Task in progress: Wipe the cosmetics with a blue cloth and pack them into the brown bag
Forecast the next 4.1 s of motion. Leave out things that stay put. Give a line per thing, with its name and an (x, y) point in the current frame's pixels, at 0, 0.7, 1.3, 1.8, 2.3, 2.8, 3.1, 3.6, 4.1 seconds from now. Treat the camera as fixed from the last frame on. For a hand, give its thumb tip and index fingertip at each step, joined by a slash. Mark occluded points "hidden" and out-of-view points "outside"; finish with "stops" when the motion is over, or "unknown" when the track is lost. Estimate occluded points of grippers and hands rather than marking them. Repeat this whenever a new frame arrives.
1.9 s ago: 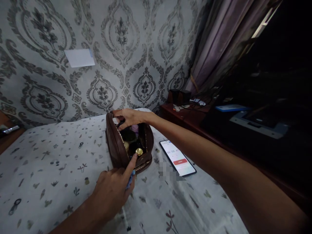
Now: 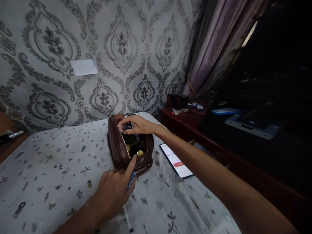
blue cloth: (132, 179) (129, 179) (124, 174) (125, 123) (128, 121) (120, 120) (129, 135) (108, 127) (111, 128)
pale pink tube with silver cap: hidden hidden hidden hidden hidden (125, 111) (132, 132) (128, 134) (128, 134)
left hand: (130, 176)/(134, 155) (130, 176)/(133, 156) (128, 163)/(132, 149) (131, 118)/(129, 118) (135, 119)/(132, 118) (126, 116)/(125, 111) (130, 136)/(134, 133) (112, 124)/(114, 120) (113, 124)/(116, 121)
right hand: (124, 132)/(121, 129) (139, 116)/(136, 116) (139, 122)/(135, 117) (139, 124)/(133, 117) (139, 123)/(134, 114) (139, 124)/(131, 116) (138, 123)/(132, 116) (133, 124)/(131, 120) (129, 119)/(129, 120)

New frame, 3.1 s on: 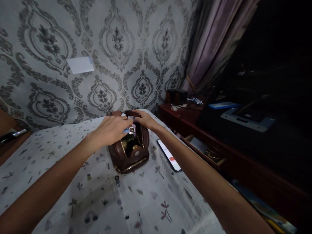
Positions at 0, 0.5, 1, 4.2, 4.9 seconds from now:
blue cloth: (125, 130) (105, 124) (108, 124) (115, 123) (107, 140)
small white-capped bottle: (116, 124) (116, 124) (116, 124) hidden (121, 131)
left hand: (125, 131)/(130, 128) (108, 120)/(110, 117) (109, 120)/(113, 118) (116, 117)/(124, 117) (119, 135)/(119, 129)
right hand: (135, 119)/(129, 112) (130, 119)/(128, 117) (125, 116)/(125, 117) (134, 112)/(128, 117) (133, 112)/(129, 117)

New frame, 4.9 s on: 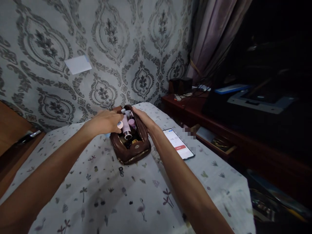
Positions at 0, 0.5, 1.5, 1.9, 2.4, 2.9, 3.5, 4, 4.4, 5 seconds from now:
blue cloth: (108, 135) (113, 128) (120, 117) (121, 123) (119, 125) (118, 127) (114, 127) (108, 129) (109, 120) (109, 117)
pale pink tube with silver cap: (126, 127) (126, 127) (126, 127) (126, 127) (123, 134) (121, 131) (122, 128) stops
left hand: (119, 130)/(119, 124) (121, 123)/(120, 118) (126, 108)/(125, 110) (126, 117)/(123, 119) (124, 123)/(122, 122) (121, 115)/(123, 114) (112, 117)/(111, 117) (110, 117)/(110, 114) (117, 116)/(113, 117) (123, 114)/(118, 115)
right hand: (131, 106)/(127, 111) (131, 106)/(128, 111) (130, 108)/(128, 111) (128, 115)/(127, 113) (128, 115)/(124, 107) (127, 118)/(123, 113) (126, 114)/(125, 110) unknown

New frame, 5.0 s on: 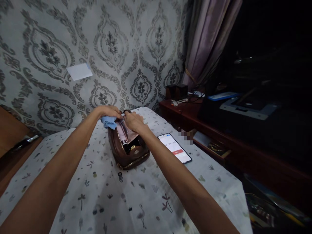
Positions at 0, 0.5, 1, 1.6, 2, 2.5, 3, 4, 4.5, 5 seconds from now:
blue cloth: (109, 122) (113, 122) (115, 122) (112, 151) (113, 152) (116, 154) (82, 156) stops
shiny rose-gold tube: (129, 132) (129, 130) (128, 129) (123, 119) (124, 119) (123, 118) (126, 124) stops
left hand: (123, 119)/(117, 120) (125, 117)/(118, 118) (124, 114)/(117, 113) (123, 144)/(129, 147) (124, 149)/(127, 149) (132, 138)/(134, 139) (89, 144)/(83, 147) (119, 122)/(118, 121) (119, 127)/(121, 124) (114, 127)/(118, 122)
right hand: (124, 117)/(124, 115) (128, 118)/(127, 110) (122, 124)/(126, 114) (124, 124)/(128, 116) (124, 123)/(127, 115) (124, 123)/(126, 115) (123, 122)/(124, 119) (124, 125)/(124, 118) stops

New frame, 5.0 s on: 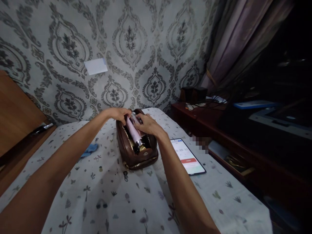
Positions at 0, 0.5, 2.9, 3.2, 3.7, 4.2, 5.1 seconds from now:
left hand: (124, 125)/(128, 120) (126, 122)/(127, 119) (134, 120)/(143, 115) (130, 124)/(139, 118) (141, 150)/(142, 127) (132, 145)/(142, 126) (133, 146)/(143, 128)
right hand: (135, 124)/(135, 118) (135, 124)/(134, 120) (132, 125)/(134, 114) (148, 131)/(145, 124) (152, 135)/(146, 131) (149, 136)/(147, 124) (135, 152)/(143, 127)

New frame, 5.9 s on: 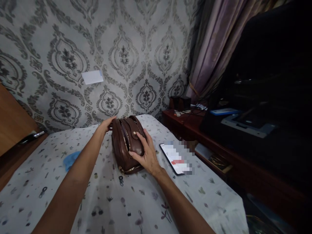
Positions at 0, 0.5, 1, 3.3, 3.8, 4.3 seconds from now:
right hand: (130, 152)/(136, 133) (130, 152)/(136, 133) (130, 152)/(136, 133) (126, 123)/(124, 119) (136, 124)/(133, 120) (134, 124)/(132, 125)

